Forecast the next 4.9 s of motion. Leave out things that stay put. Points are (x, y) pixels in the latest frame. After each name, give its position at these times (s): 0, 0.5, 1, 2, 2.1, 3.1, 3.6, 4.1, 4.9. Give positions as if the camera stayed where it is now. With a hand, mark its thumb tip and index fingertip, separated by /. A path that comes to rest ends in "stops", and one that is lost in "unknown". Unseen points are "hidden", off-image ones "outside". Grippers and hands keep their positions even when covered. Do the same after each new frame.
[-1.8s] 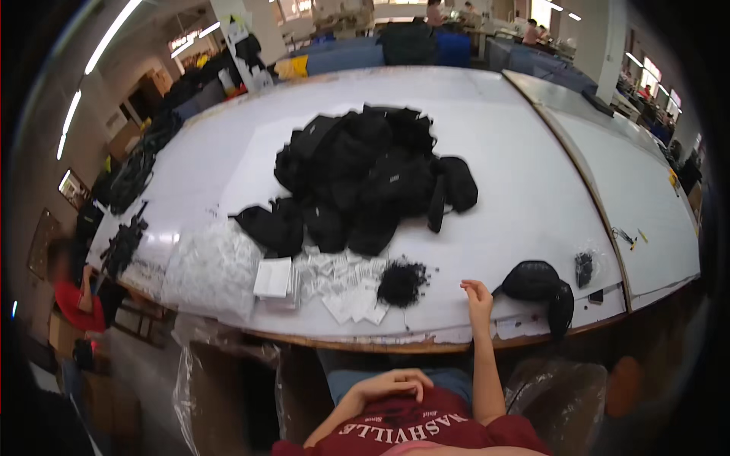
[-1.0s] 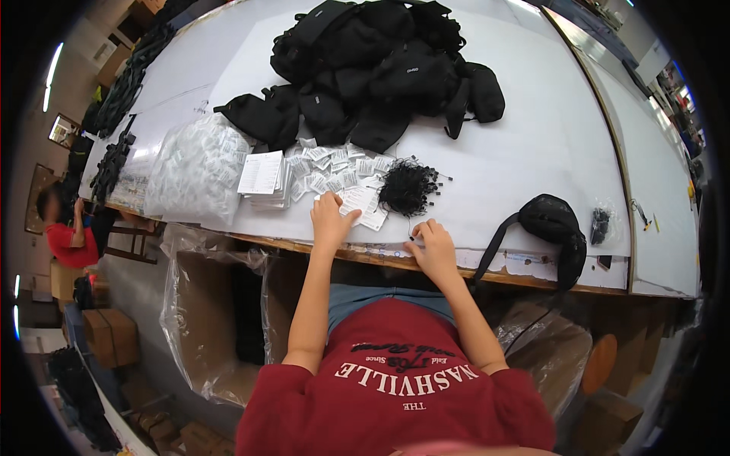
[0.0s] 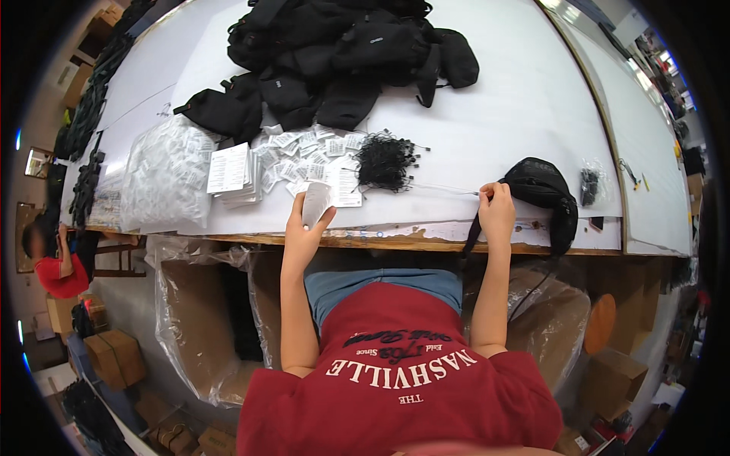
black zip pouch with white logo: (382, 43) (382, 43) (382, 43) (382, 43) (382, 43) (382, 43) (401, 49) (371, 135) (349, 159)
black zip pouch with loop: hidden hidden hidden hidden hidden hidden hidden (394, 82) (373, 121)
folded black and white hang tag: (315, 203) (354, 218) (377, 216) (387, 228) (388, 227) (396, 203) (435, 189) (431, 162) (402, 202)
black string tag fastener: (451, 190) (420, 189) (416, 194) (402, 212) (403, 210) hidden hidden hidden hidden
left hand: (333, 207)/(318, 196) (364, 215)/(361, 209) (388, 217)/(380, 210) (395, 224)/(391, 218) (395, 225)/(392, 219) (372, 141)/(374, 146) (370, 48)/(375, 59) (343, 111)/(344, 113) (370, 217)/(360, 223)
right hand: (478, 192)/(481, 192) (430, 193)/(436, 192) (443, 193)/(455, 189) (405, 216)/(411, 211) (406, 216)/(411, 210) (408, 201)/(404, 210) (450, 191)/(443, 199) (448, 171)/(444, 181) (394, 222)/(397, 223)

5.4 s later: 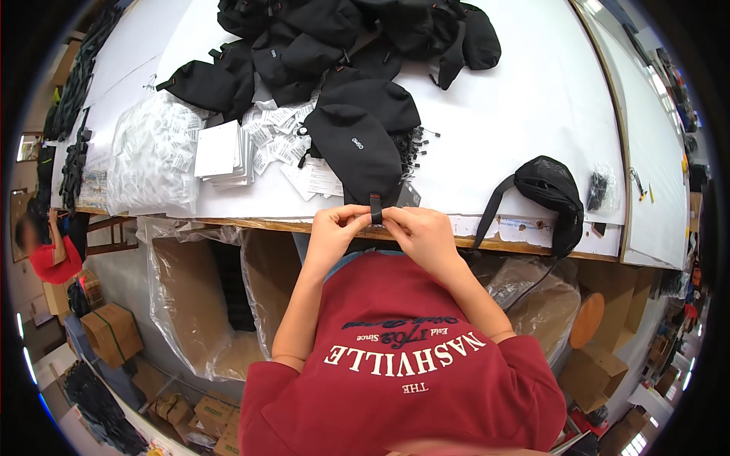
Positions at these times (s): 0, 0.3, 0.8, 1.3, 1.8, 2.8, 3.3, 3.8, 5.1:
black zip pouch with white logo: (356, 150) (357, 157) (350, 149) (339, 159) (334, 163) (339, 160) (331, 158) (363, 179) (369, 241)
folded black and white hang tag: (407, 197) (405, 203) (385, 203) (383, 194) (353, 231) (378, 232) (374, 220) (400, 248) hidden
black string tag fastener: hidden hidden hidden (320, 213) (332, 214) (362, 208) hidden hidden hidden
left hand: (369, 216)/(370, 211) (369, 224)/(368, 216) (350, 213)/(352, 206) (296, 207)/(298, 203) (315, 216)/(321, 212) (358, 217)/(354, 214) (367, 231)/(362, 230) (357, 213)/(358, 193) (350, 242)/(361, 226)
right hand: (387, 222)/(386, 216) (384, 228)/(383, 223) (381, 225)/(382, 224) (408, 215)/(406, 211) (358, 233)/(361, 222) (370, 209)/(368, 212) (350, 182)/(358, 167) (380, 166)/(381, 162) (394, 233)/(386, 221)

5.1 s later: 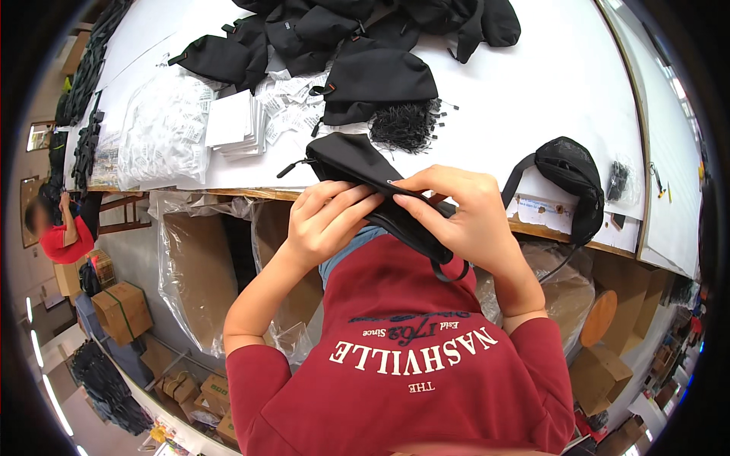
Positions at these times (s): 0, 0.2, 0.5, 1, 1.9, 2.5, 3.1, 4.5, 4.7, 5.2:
black zip pouch with white logo: (380, 194) (379, 195) (377, 198) (383, 218) (385, 208) (357, 247) (341, 225) (393, 223) (396, 220) (396, 214)
folded black and white hang tag: hidden hidden hidden hidden hidden (425, 251) (491, 185) hidden hidden hidden
left hand: (363, 210)/(374, 192) (356, 212)/(372, 195) (355, 213)/(368, 201) (358, 227)/(372, 215) (365, 231)/(375, 224) (345, 271)/(351, 252) (329, 243)/(320, 236) (365, 231)/(369, 215) (317, 106)/(320, 99) (289, 104)/(279, 86)
right hand: (409, 199)/(400, 186) (406, 201)/(400, 186) (401, 202)/(395, 190) (398, 214)/(394, 204) (407, 188)/(403, 177) (425, 271)/(420, 242) (491, 199)/(494, 196) (396, 242)/(413, 230) (408, 245)/(426, 233) (425, 237)/(439, 232)

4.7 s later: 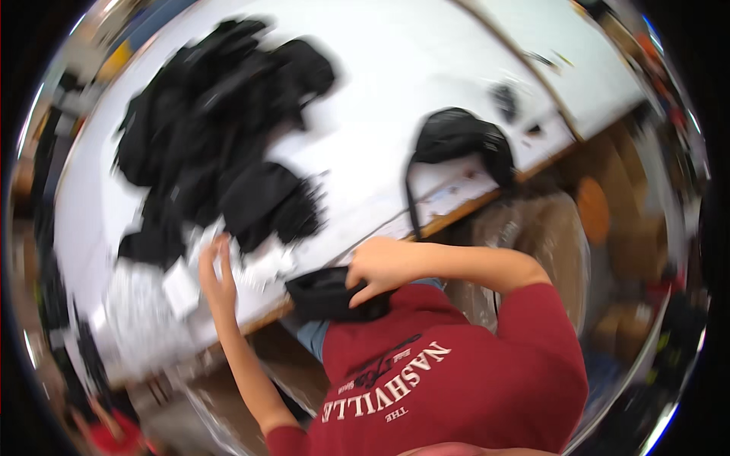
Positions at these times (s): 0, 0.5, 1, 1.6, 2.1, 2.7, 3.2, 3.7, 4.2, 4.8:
black zip pouch with white logo: (334, 296) (330, 294) (312, 265) (272, 247) (278, 253) (293, 269) (278, 265) (292, 274) (289, 263) (301, 271)
small white desiccant packet: hidden (206, 249) (199, 236) hidden hidden hidden hidden hidden hidden hidden
left hand: (226, 250)/(225, 243) (213, 254)/(197, 246) (207, 237)/(200, 236) (255, 269)/(216, 256) (263, 256)/(255, 236) (274, 253)/(286, 243) (257, 255)/(257, 243) (289, 269)/(287, 268) (276, 261)/(279, 257) (270, 270)/(286, 260)
right hand: (355, 309)/(366, 289) (361, 295)/(372, 283) (346, 276)/(354, 261) (320, 259)/(314, 246) (323, 234)/(337, 243) (319, 262)/(312, 255) (333, 291)/(308, 279) (294, 261)/(269, 232) (301, 246)/(277, 219) (308, 219)/(284, 197)

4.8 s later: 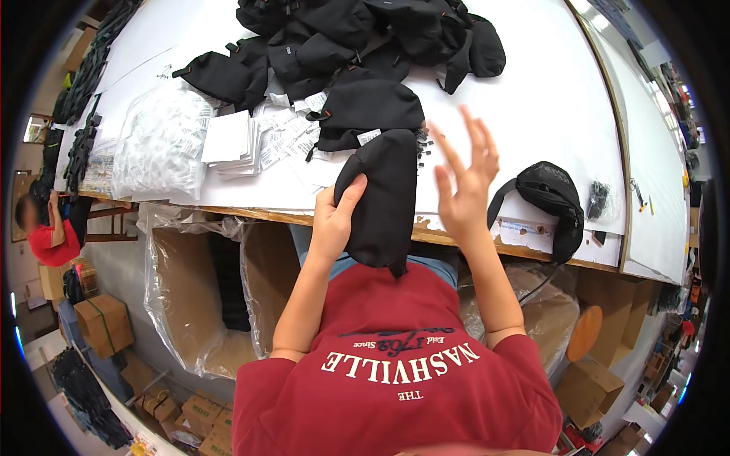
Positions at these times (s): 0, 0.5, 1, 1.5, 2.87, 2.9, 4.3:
black zip pouch with white logo: (381, 199) (363, 178) (388, 208) (404, 188) (514, 112) stops
folded black and white hang tag: hidden hidden hidden hidden (324, 191) (324, 191) (362, 224)
black string tag fastener: hidden hidden hidden hidden (450, 142) (447, 139) (388, 200)
left hand: (358, 178)/(373, 180) (327, 159)/(343, 150) (335, 211)/(338, 181) (339, 221)/(340, 179) (304, 197)/(296, 186) (304, 200)/(297, 188) (376, 216)/(370, 206)
right hand: (434, 162)/(429, 128) (380, 252)/(362, 214) (442, 218)/(439, 180) (458, 221)/(450, 194) (470, 149)/(476, 143) (458, 147)/(464, 141) (395, 208)/(394, 189)

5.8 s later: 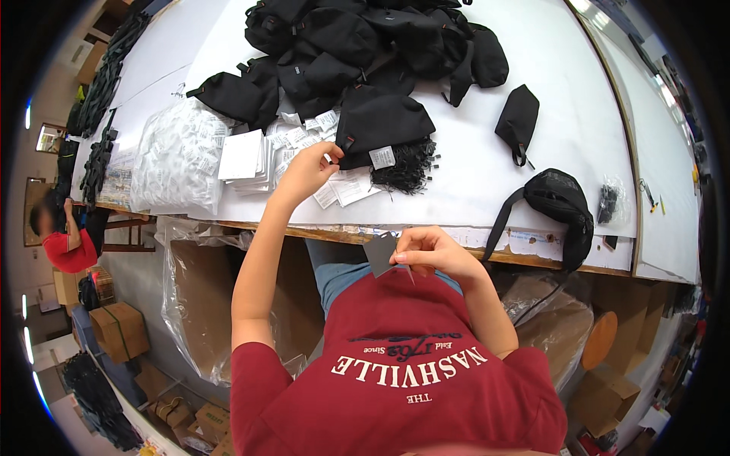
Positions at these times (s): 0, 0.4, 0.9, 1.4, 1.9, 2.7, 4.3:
black zip pouch with loop: (386, 117) (388, 118) (413, 67) (410, 231) (412, 222) (416, 222) (411, 231)
folded black and white hang tag: (382, 254) (388, 266) (422, 256) (475, 170) (449, 164) (424, 191) hidden
black string tag fastener: hidden hidden hidden hidden (437, 199) (438, 184) (429, 184)
left hand: (336, 168)/(338, 159) (363, 139)/(363, 134) (381, 28)/(359, 31) (401, 182)/(408, 173) (398, 193)/(405, 182) (416, 193)/(413, 189) (420, 194)/(413, 194)
right hand: (398, 260)/(400, 263) (405, 272)/(405, 276) (440, 260)/(436, 259) (436, 205)/(439, 199) (423, 203)/(429, 194) (461, 174)/(453, 166) (435, 184)/(447, 171)

